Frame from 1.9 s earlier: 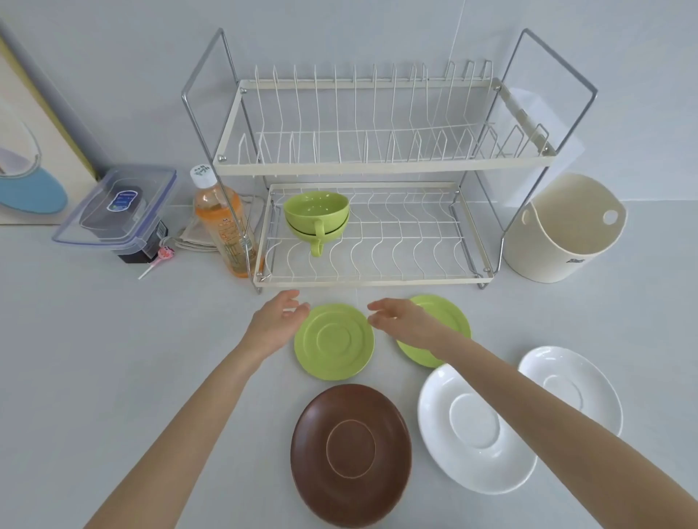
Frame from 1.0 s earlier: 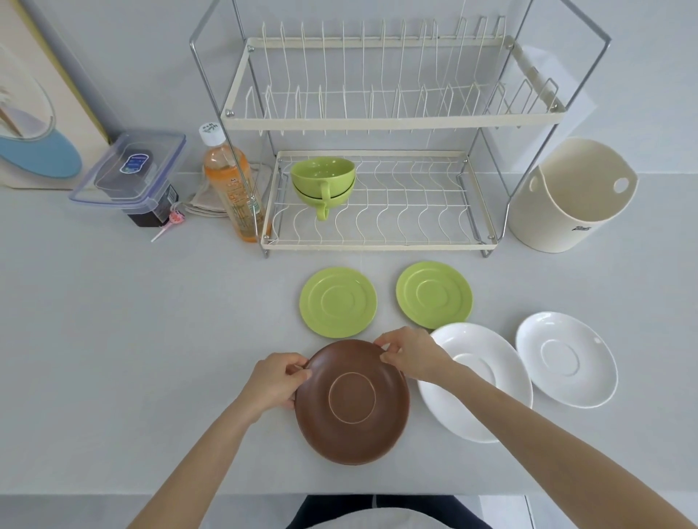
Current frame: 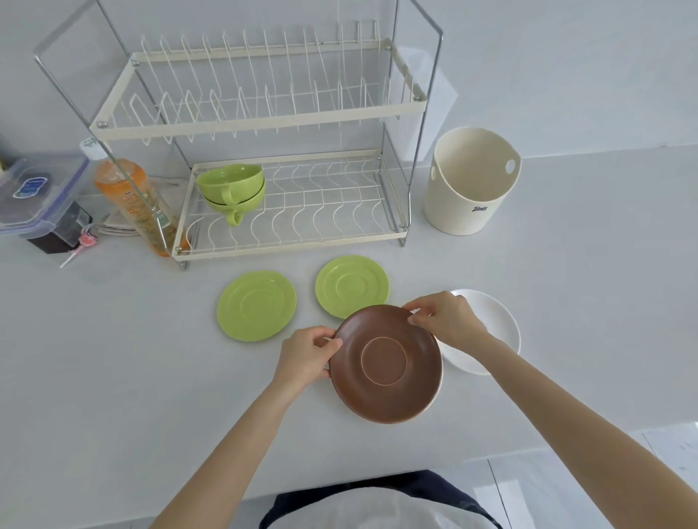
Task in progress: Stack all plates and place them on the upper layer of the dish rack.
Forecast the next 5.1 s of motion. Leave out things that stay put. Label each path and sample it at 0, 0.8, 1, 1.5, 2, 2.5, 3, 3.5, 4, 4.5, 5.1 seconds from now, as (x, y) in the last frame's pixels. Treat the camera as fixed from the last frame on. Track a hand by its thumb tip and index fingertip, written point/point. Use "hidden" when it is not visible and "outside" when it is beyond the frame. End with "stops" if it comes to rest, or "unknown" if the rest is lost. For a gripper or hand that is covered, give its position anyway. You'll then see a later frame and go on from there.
small white plate: (480, 332) (480, 332) (480, 332) (473, 332) (475, 338) (484, 311) (424, 324) (394, 348) (383, 359) (374, 358) (375, 359)
green saucer: (352, 287) (352, 287) (352, 287) (352, 287) (352, 287) (352, 287) (352, 287) (352, 287) (352, 287) (352, 287) (364, 278)
left hand: (338, 338)/(344, 337) (343, 340)/(339, 332) (340, 335)/(337, 328) (340, 335)/(339, 329) (341, 335)/(340, 329) (341, 337)/(341, 330) (341, 335)/(342, 328) (343, 327)/(344, 327) (343, 339)/(340, 328) (334, 339)/(333, 327) (334, 342)/(333, 328)
right hand: (413, 315)/(401, 307) (416, 316)/(402, 309) (415, 314)/(407, 308) (457, 307)/(445, 286) (478, 296)/(466, 293) (511, 283)/(497, 273) (456, 299)/(443, 289) (425, 315)/(414, 307) (412, 328)/(405, 315) (393, 301)/(390, 307) (396, 290)/(395, 285)

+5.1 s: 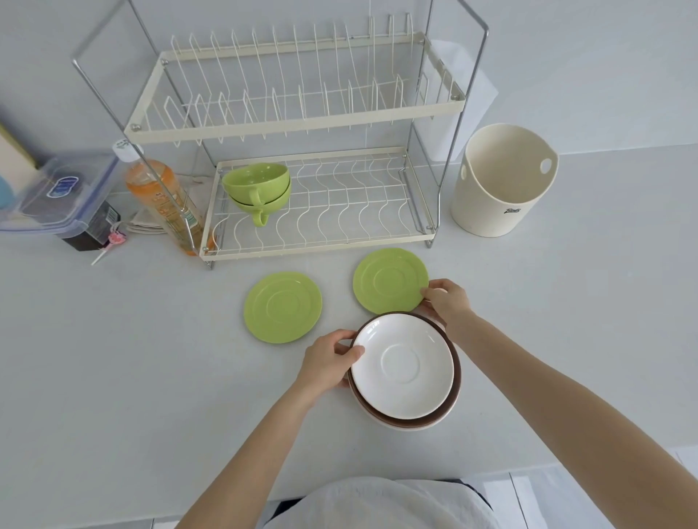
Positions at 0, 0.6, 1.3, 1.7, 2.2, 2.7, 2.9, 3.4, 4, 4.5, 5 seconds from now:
brown plate: (404, 369) (404, 369) (404, 369) (404, 369) (404, 369) (404, 369) (404, 369) (404, 369) (404, 369) (404, 369) (388, 365)
large white plate: (405, 375) (405, 375) (405, 375) (405, 375) (405, 375) (405, 375) (405, 375) (405, 375) (405, 375) (405, 375) (389, 372)
small white plate: (402, 365) (386, 369) (387, 366) stops
green saucer: (390, 281) (400, 324) (388, 359) stops
green saucer: (282, 307) (282, 307) (282, 307) (282, 307) (283, 307) (290, 301) (300, 293) (363, 298) (388, 356) stops
left hand: (362, 346)/(359, 332) (349, 339)/(353, 329) (348, 341)/(356, 332) stops
right hand: (423, 293)/(423, 289) (443, 325)/(438, 324) (426, 340)/(421, 329) (393, 305)/(390, 297) (320, 299)/(323, 298) (328, 296)/(327, 292) (340, 289)/(337, 286) (403, 296)/(396, 295) (432, 339)/(423, 341) (422, 338)/(425, 323) (421, 338)/(417, 338)

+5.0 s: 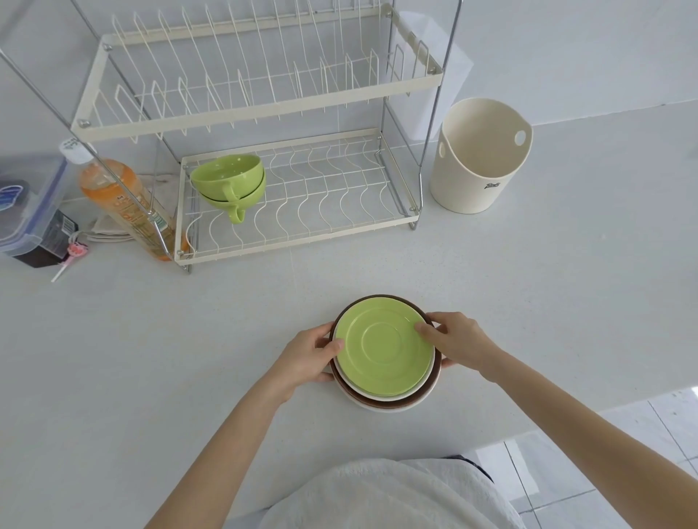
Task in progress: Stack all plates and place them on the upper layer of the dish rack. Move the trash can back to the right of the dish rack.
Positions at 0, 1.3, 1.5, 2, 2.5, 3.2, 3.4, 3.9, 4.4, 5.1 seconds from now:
brown plate: (385, 351) (321, 232) (308, 160) outside (252, 7) (263, 51) (272, 49) stops
large white plate: (386, 358) (322, 243) (309, 171) outside (250, 3) hidden hidden hidden hidden hidden
small white plate: (383, 349) (320, 228) (308, 156) outside (252, 6) (265, 53) (274, 50) stops
green saucer: (384, 348) (320, 226) hidden hidden hidden hidden hidden hidden hidden hidden
green saucer: (383, 345) (318, 223) (306, 148) outside (251, 2) (267, 55) (277, 48) stops
cream trash can: (480, 155) (480, 155) (480, 155) (480, 155) (480, 155) (480, 155) (480, 155) (480, 155) (480, 155) (495, 144)
left hand: (343, 338)/(349, 320) (258, 218)/(254, 188) (233, 138)/(228, 110) outside outside (219, 39)/(205, 14) (210, 17)/outside (293, 1)/outside (459, 96)/(452, 56) (474, 159)/(451, 136)
right hand: (417, 321)/(411, 321) (369, 188)/(366, 189) (366, 107)/(361, 113) outside outside (300, 28)/(308, 19) (308, 16)/outside (390, 6)/outside (529, 107)/(517, 72) (540, 147)/(541, 127)

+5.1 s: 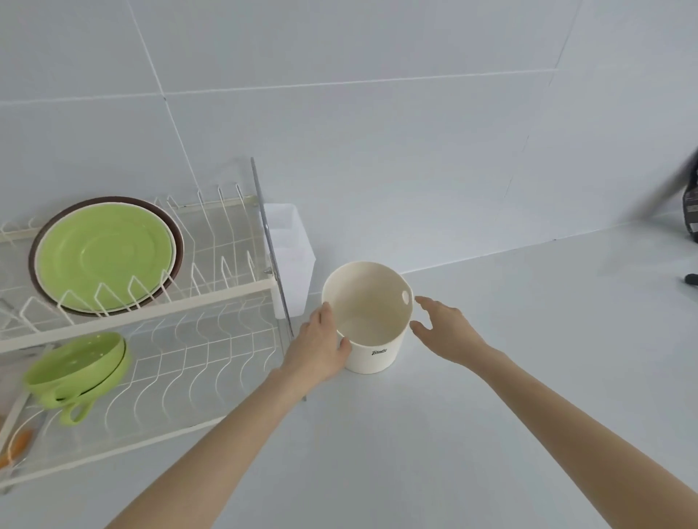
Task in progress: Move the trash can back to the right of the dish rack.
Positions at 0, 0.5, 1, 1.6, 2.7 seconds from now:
cream trash can: (368, 316) (368, 315) (382, 329) (339, 416) (223, 468)
left hand: (345, 335)/(327, 306) (338, 330)/(327, 313) (350, 352)/(354, 319) (286, 459)/(290, 401) (163, 517)/(163, 460)
right hand: (411, 319)/(416, 293) (408, 294)/(411, 316) (428, 310)/(430, 330) (394, 388)/(398, 410) (285, 428)/(294, 454)

